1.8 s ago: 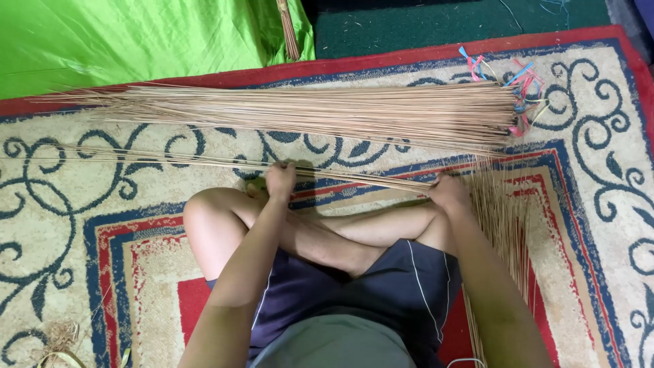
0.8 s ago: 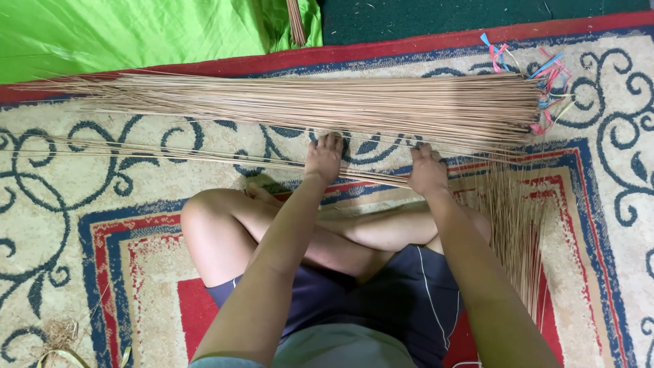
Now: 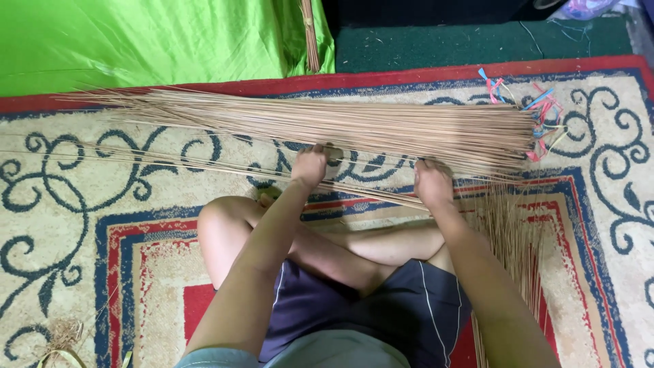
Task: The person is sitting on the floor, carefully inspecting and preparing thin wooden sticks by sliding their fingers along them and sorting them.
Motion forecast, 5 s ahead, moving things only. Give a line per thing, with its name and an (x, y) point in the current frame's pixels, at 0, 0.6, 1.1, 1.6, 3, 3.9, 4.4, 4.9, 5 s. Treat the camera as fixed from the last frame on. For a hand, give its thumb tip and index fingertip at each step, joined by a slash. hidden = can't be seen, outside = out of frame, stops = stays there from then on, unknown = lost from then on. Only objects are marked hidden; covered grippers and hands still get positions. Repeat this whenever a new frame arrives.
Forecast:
single thin wooden stick: (368, 155) (359, 158) (361, 201) (367, 245) (388, 263) (411, 285) (378, 276) (390, 273) (396, 274)
left hand: (323, 164)/(323, 164) (298, 160)/(300, 158) (291, 196)/(293, 184) (288, 238)/(269, 226) (333, 259)/(335, 254) (360, 271)/(370, 282) (347, 268)/(352, 272) (345, 262)/(352, 266) (337, 260)/(344, 265)
right hand: (416, 175)/(418, 173) (457, 174)/(456, 171) (509, 226)/(515, 224) (520, 267)/(519, 260) (499, 284)/(484, 279) (485, 296)/(466, 291) (491, 296)/(475, 298) (489, 291)/(472, 287) (502, 293)/(488, 288)

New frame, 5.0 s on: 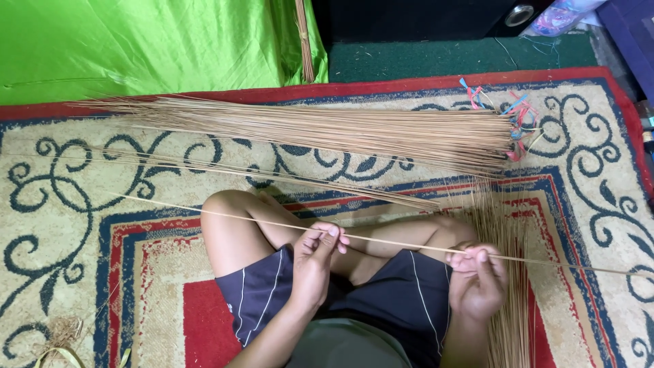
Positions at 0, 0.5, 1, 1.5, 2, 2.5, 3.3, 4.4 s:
single thin wooden stick: (388, 242) (425, 253) (429, 251) (433, 253) (436, 253) (434, 254) (433, 258) (434, 267)
left hand: (335, 230)/(341, 234) (360, 240)/(366, 240) (342, 232)/(348, 236) (341, 234)/(347, 233) (346, 237)/(350, 234) (344, 236)/(350, 233) (352, 243)/(354, 242) (347, 241)/(352, 243)
right hand: (483, 257)/(470, 253) (441, 256)/(427, 251) (483, 257)/(473, 255) (481, 261)/(467, 259) (492, 264)/(477, 262) (489, 267)/(477, 265) (491, 270)/(477, 270) (487, 282)/(471, 279)

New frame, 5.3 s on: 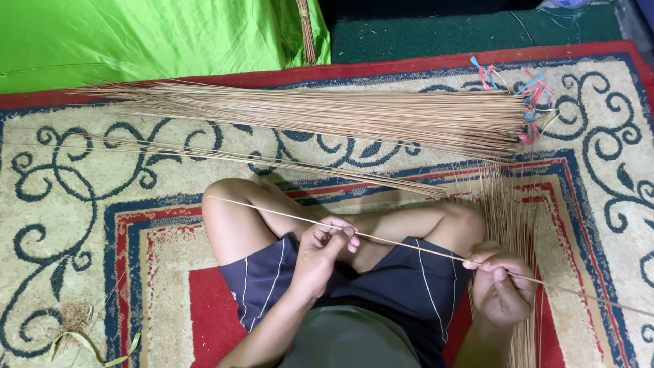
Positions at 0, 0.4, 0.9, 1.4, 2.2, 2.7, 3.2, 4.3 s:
single thin wooden stick: (434, 252) (434, 253) (437, 258) (437, 256) (441, 257) (437, 257) (431, 267) (406, 273)
left hand: (351, 229)/(356, 232) (343, 233)/(353, 230) (341, 229)/(345, 232) (344, 228)/(347, 237) (350, 232)/(351, 238) (360, 249)/(365, 244) (372, 279)/(378, 279) (365, 281)/(371, 279)

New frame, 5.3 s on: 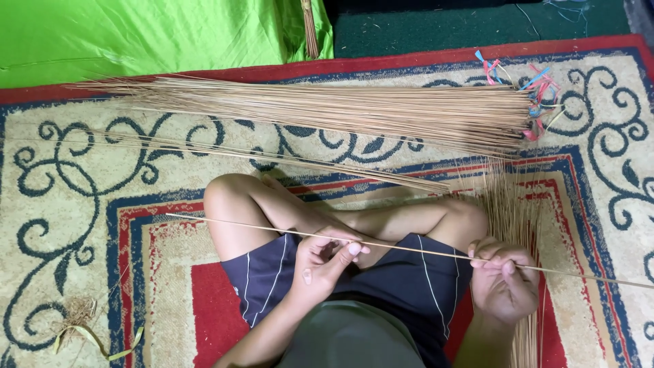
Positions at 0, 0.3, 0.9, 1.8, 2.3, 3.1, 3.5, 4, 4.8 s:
single thin wooden stick: (419, 250) (419, 251) (430, 232) (425, 246) stops
left hand: (359, 244)/(362, 247) (356, 243)/(363, 246) (357, 238)/(365, 244) (356, 239)/(359, 229) (359, 241)/(360, 235) (348, 231)/(354, 238) (344, 229)/(351, 239) (358, 249)/(352, 233) (357, 246)/(352, 241)
right hand: (506, 265)/(493, 264) (508, 266)/(495, 264) (529, 266)/(518, 262) (509, 265)/(498, 261) (509, 268)/(495, 263) (502, 272)/(486, 268) (502, 271)/(487, 268) (505, 270)/(491, 267) (508, 267)/(495, 264)

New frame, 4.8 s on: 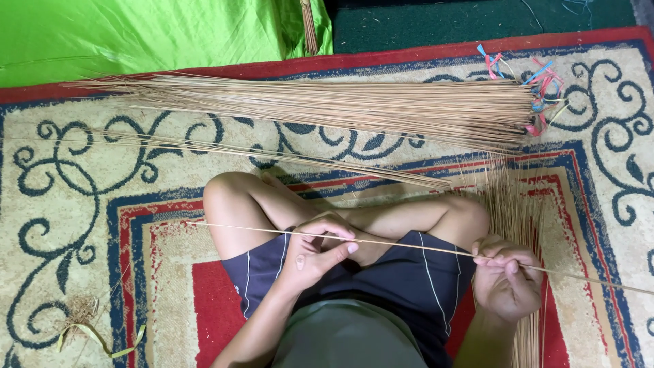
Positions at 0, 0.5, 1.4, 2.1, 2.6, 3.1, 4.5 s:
single thin wooden stick: (424, 248) (423, 245) (446, 245) (428, 243) (429, 242) (432, 244) (428, 252)
left hand: (356, 244)/(351, 239) (352, 233)/(349, 235) (280, 193)/(287, 208) (352, 233)/(346, 229) (337, 221)/(347, 226) (349, 229)/(348, 226) (356, 240)/(356, 236)
right hand: (509, 264)/(496, 262) (502, 259)/(491, 258) (506, 263)/(492, 259) (509, 263)/(494, 257) (508, 262)/(493, 257) (510, 267)/(495, 262) (475, 264)/(462, 260)

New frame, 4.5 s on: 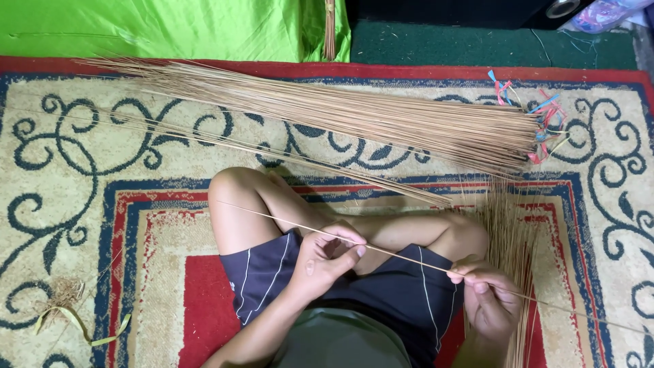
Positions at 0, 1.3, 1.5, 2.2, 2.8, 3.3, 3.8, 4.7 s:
single thin wooden stick: (434, 267) (435, 265) (435, 266) (440, 275) (457, 273) (443, 264) stops
left hand: (364, 248)/(364, 244) (361, 244)/(366, 247) (359, 243)/(366, 245) (347, 226)/(346, 236) (329, 216)/(327, 202) (368, 244)/(369, 239) stops
right hand: (478, 283)/(466, 277) (474, 279)/(462, 274) (474, 281)/(463, 275) (445, 278)/(430, 277) (470, 279)/(457, 273) (488, 284)/(478, 277) (483, 282)/(472, 275) (485, 273)/(473, 268)

